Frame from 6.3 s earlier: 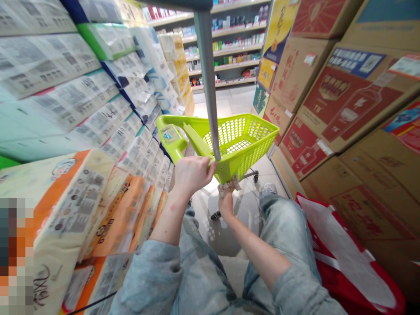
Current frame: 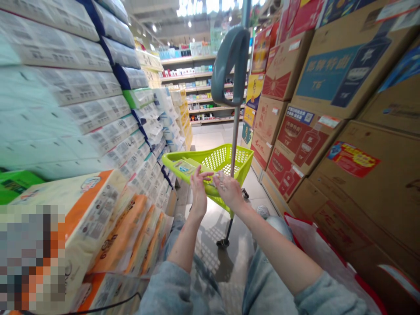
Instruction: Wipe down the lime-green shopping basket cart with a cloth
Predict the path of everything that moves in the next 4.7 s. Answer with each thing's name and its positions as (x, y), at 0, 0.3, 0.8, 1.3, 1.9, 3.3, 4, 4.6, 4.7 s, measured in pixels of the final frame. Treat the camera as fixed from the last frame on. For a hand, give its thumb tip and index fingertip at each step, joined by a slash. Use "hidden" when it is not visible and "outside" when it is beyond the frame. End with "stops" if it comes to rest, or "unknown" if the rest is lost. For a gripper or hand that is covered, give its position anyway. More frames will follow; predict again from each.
pale crumpled cloth: (219, 181) (213, 187) (230, 180) (241, 178) (224, 187) (235, 174) (221, 172) (207, 174) (209, 171)
left hand: (196, 177)/(201, 166) (190, 180)/(198, 166) (180, 174)/(182, 165) (187, 171)/(191, 167) (188, 173)/(190, 169) (186, 178)/(185, 185) (197, 180)/(195, 188) (201, 182)/(199, 189) (201, 182)/(199, 189)
right hand: (212, 178)/(213, 181) (210, 187)/(210, 188) (225, 177)/(223, 189) (239, 173)/(239, 186) (213, 195)/(220, 178) (230, 172)/(233, 173) (214, 170)/(215, 167) (198, 175)/(203, 177) (202, 170)/(207, 177)

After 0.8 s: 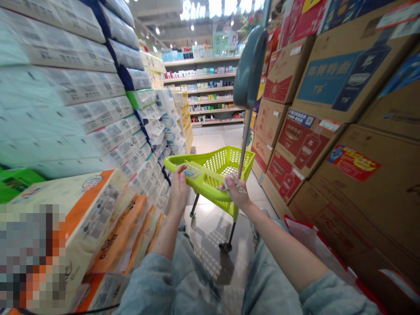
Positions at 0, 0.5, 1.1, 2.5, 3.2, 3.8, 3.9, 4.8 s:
pale crumpled cloth: (232, 181) (243, 180) (225, 189) (237, 176) (223, 173) (208, 175) (210, 172) (242, 173)
left hand: (182, 174)/(184, 166) (189, 172)/(193, 168) (190, 174)/(191, 170) (188, 179)/(187, 186) (198, 181)/(197, 189) (203, 183)/(201, 190) stops
right hand: (227, 178)/(225, 190) (241, 175)/(241, 188) (215, 197)/(222, 180) (232, 174)/(234, 175) (216, 172)/(217, 168) (200, 176)/(204, 178) (203, 172)/(208, 178) (241, 183)/(241, 171)

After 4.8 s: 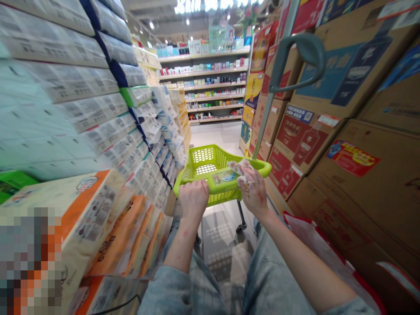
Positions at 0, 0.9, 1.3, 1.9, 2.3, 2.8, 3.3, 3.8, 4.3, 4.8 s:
pale crumpled cloth: (241, 171) (243, 168) (255, 166) (256, 164) (264, 160) (254, 165) (251, 167) (246, 167) (235, 169) (226, 171)
left hand: (204, 181)/(201, 189) (198, 179)/(192, 190) (198, 180)/(193, 191) (194, 178)/(189, 188) (196, 179)/(191, 190) (198, 179)/(193, 189) (198, 180)/(193, 190) (203, 180)/(197, 190) (206, 179)/(201, 189) (208, 179)/(202, 189)
right hand: (240, 180)/(240, 169) (242, 164)/(245, 172) (259, 164)/(257, 168) (256, 160)/(254, 166) (279, 151)/(260, 152) (250, 164)/(253, 169) (254, 162)/(248, 167) (252, 170)/(245, 165) (228, 187)/(227, 168) (229, 167)/(227, 167)

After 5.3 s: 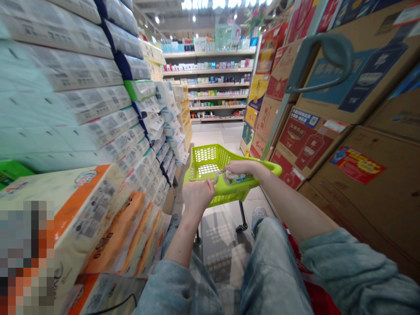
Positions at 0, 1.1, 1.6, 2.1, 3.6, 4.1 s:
pale crumpled cloth: (227, 174) (228, 173) (246, 168) (255, 170) (231, 175) (232, 174)
left hand: (209, 179)/(203, 188) (214, 178)/(209, 186) (215, 178)/(209, 186) (213, 178)/(207, 187) (213, 176)/(208, 186) (195, 175)/(198, 188)
right hand: (223, 171)/(226, 179) (228, 172)/(230, 177) (247, 179)/(246, 166) (261, 179)/(258, 165) (224, 166)/(227, 173) (222, 168)/(228, 173)

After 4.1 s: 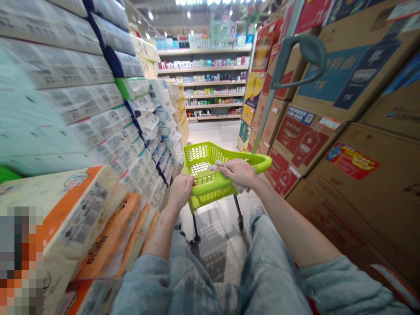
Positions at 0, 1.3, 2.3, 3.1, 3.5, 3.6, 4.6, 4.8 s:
pale crumpled cloth: (228, 173) (225, 176) (245, 179) (247, 182) (246, 179) (247, 181) (266, 183) (267, 186)
left hand: (191, 175)/(195, 189) (206, 176)/(208, 171) (201, 175)/(211, 177) (222, 183)/(227, 181) (217, 180)/(218, 185) (218, 180)/(218, 186) (225, 181)/(226, 183) (225, 181)/(226, 184)
right hand: (219, 167)/(225, 172) (228, 185)/(223, 178) (221, 172)/(225, 180) (236, 172)/(236, 185) (250, 165)/(242, 179) (253, 170)/(242, 181) (233, 179)/(236, 175) (237, 191)/(235, 178)

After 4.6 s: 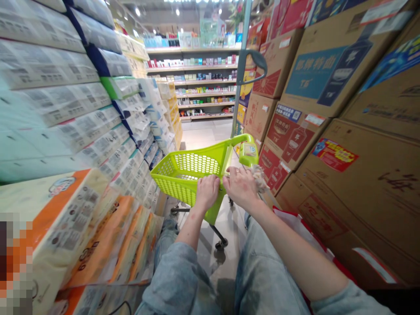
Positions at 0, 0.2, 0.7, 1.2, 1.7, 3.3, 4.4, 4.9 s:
pale crumpled cloth: (256, 179) (257, 182) (241, 188) (239, 170) (223, 166) hidden (234, 178) (255, 169)
left hand: (217, 179)/(219, 182) (218, 179)/(219, 182) (219, 181)/(219, 183) (220, 181)/(219, 185) (227, 184)/(226, 187) (219, 176)/(218, 185) (220, 175)/(217, 181) (221, 173)/(218, 182)
right hand: (225, 176)/(228, 173) (229, 188)/(227, 175) (233, 185)/(230, 180) (232, 152)/(233, 151) (225, 173)/(219, 174) unknown

